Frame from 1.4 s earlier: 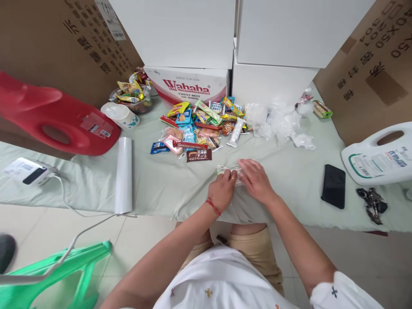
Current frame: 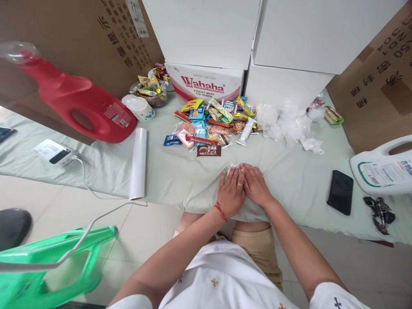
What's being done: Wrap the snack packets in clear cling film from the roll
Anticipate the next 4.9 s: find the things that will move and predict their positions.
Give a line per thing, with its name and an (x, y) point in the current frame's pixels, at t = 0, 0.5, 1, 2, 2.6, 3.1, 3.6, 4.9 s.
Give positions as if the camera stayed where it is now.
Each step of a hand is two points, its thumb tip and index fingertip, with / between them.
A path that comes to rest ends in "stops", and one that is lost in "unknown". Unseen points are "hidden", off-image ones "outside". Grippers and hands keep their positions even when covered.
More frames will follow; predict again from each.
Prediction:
green-edged cracker packet in cling film: (237, 174) (236, 175) (236, 178) (343, 120) (339, 118) stops
roll of cling film: (138, 163) (138, 163) (138, 163) (138, 163) (138, 163) (138, 163) hidden (198, 200)
heap of crumpled clear plastic: (288, 124) (288, 124) (288, 124) (288, 124) (288, 124) (281, 127) (268, 131) (268, 131)
left hand: (242, 185)/(245, 172) (229, 186)/(226, 159) (237, 193)/(239, 173) (206, 188)/(210, 185) (203, 196)/(210, 190) (193, 191)/(198, 188) unknown
right hand: (243, 178)/(239, 165) (243, 187)/(237, 171) (240, 184)/(236, 172) (358, 119)/(360, 127) (313, 105)/(325, 108) unknown

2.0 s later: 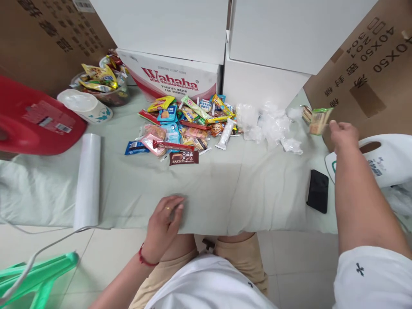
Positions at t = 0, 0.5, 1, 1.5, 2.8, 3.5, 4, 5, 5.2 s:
roll of cling film: (88, 181) (88, 181) (88, 181) hidden (171, 220) (193, 211) (191, 208) (152, 208) (154, 206)
heap of crumpled clear plastic: (268, 126) (268, 126) (260, 130) (247, 138) (247, 138) (247, 138) (247, 138) (257, 129) (269, 130)
sheet of clear cling film: hidden hidden hidden hidden (171, 230) (224, 229) (253, 212) (211, 196) (210, 197)
left hand: (180, 206)/(185, 201) (178, 212)/(186, 205) (163, 212)/(170, 207) unknown
right hand: (332, 121)/(334, 128) (292, 105)/(303, 109) unknown

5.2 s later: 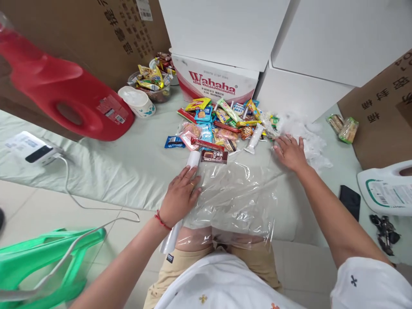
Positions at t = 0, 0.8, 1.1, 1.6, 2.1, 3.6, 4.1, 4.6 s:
roll of cling film: (183, 197) (180, 201) (179, 199) (179, 201) (179, 203) (163, 205) (152, 205) (107, 198)
red and white snack bars: (255, 138) (231, 121) (225, 121) (213, 141) (226, 186) (229, 187) stops
sheet of clear cling film: (237, 197) (234, 198) (234, 198) (231, 201) (231, 204) (223, 202) (222, 203) (231, 204)
left hand: (199, 188)/(203, 180) (194, 186)/(201, 180) (192, 187)/(201, 180) (192, 187)/(200, 182) (193, 188)/(200, 181) (178, 174)/(173, 175) (174, 171)/(162, 171) (131, 163)/(111, 163)
right hand: (277, 147)/(276, 141) (235, 133)/(238, 126) (226, 128)/(230, 123) (218, 150)/(217, 141) (230, 197)/(228, 178) (208, 189)/(211, 170) stops

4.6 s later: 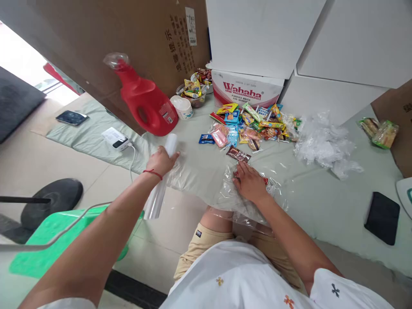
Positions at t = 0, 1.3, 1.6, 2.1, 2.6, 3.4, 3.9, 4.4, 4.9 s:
roll of cling film: (161, 176) (172, 171) stops
red and white snack bars: (254, 180) (253, 182) (257, 184) (257, 184) (260, 186) (256, 185) (257, 185) (262, 185) (262, 187)
sheet of clear cling film: (252, 194) (247, 197) (247, 196) (252, 202) (258, 203) (254, 192) (257, 186) (266, 187) (270, 189)
left hand: (177, 153)/(163, 152) (245, 159)/(245, 157) (245, 159)/(244, 161) (229, 198)/(234, 197) (245, 192)/(254, 194) (237, 192)/(239, 193) (227, 178)/(223, 177) (246, 179)/(247, 184) (249, 184)/(250, 183)
right hand: (234, 178)/(236, 165) (258, 179)/(254, 174) (264, 167)/(260, 166) (270, 221)/(264, 200) (286, 219)/(275, 214) (272, 174)/(272, 178) (278, 174)/(274, 169) (251, 189)/(248, 180) (298, 174)/(294, 176)

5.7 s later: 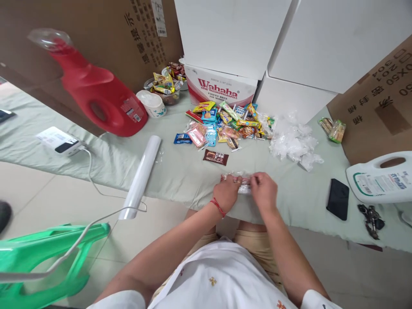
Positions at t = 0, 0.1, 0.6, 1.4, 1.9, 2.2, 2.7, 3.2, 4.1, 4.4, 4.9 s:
roll of cling film: (141, 177) (141, 177) (141, 177) (141, 177) (141, 177) (141, 177) (141, 177) (137, 172) (220, 125) (219, 130) (223, 187)
red and white snack bars: (241, 184) (237, 181) (241, 181) (239, 184) (273, 217) (332, 172) (312, 122) stops
sheet of clear cling film: (241, 184) (237, 181) (241, 181) (239, 184) (272, 217) (332, 172) (312, 122) stops
sheet of clear cling film: hidden hidden hidden hidden hidden hidden hidden hidden hidden (240, 132) (252, 173)
left hand: (234, 185)/(239, 178) (234, 184)/(238, 178) (233, 187)/(237, 177) (207, 181)/(213, 164) (258, 203)/(258, 200) (217, 208)/(217, 207) (185, 200)/(188, 195) (145, 172)/(135, 173) (211, 157)/(191, 155) (236, 153)/(222, 147) (228, 186)/(229, 179)
right hand: (251, 175)/(249, 180) (242, 178)/(239, 181) (233, 195)/(236, 179) (240, 194)/(237, 195) (279, 225)/(275, 218) (339, 165)/(342, 171) (273, 206)/(270, 207) (251, 205)/(247, 205) (222, 145)/(210, 148) (262, 118)/(251, 127) (263, 147)/(265, 154)

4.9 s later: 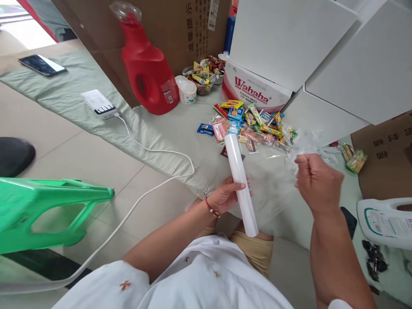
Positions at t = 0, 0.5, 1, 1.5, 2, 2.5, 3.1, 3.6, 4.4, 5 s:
roll of cling film: (241, 185) (231, 193) (228, 194) (222, 192) (226, 191) (223, 197) (189, 156) (187, 151) stops
pink snack packets: (219, 130) (219, 130) (219, 130) (219, 130) (219, 130) (219, 130) (219, 130) (219, 130) (219, 130) (251, 133)
sheet of clear cling film: (274, 179) (277, 191) (274, 198) (266, 202) (268, 203) (266, 202) (259, 195) (255, 192) stops
left hand: (247, 185)/(246, 178) (238, 185)/(236, 184) (241, 177)/(234, 180) (237, 174)/(230, 178) (239, 175)/(229, 177) (230, 175)/(222, 182) (198, 141)/(190, 148) (217, 147)/(213, 140) (249, 181)/(252, 170) (249, 181)/(252, 169)
right hand: (295, 157)/(290, 164) (314, 175)/(309, 186) (314, 190)/(309, 198) (304, 197)/(300, 203) (277, 182)/(277, 172) (260, 185)/(262, 172) (261, 187)/(264, 174) (256, 177)/(257, 168) (243, 144)/(247, 142) (249, 137)/(258, 132)

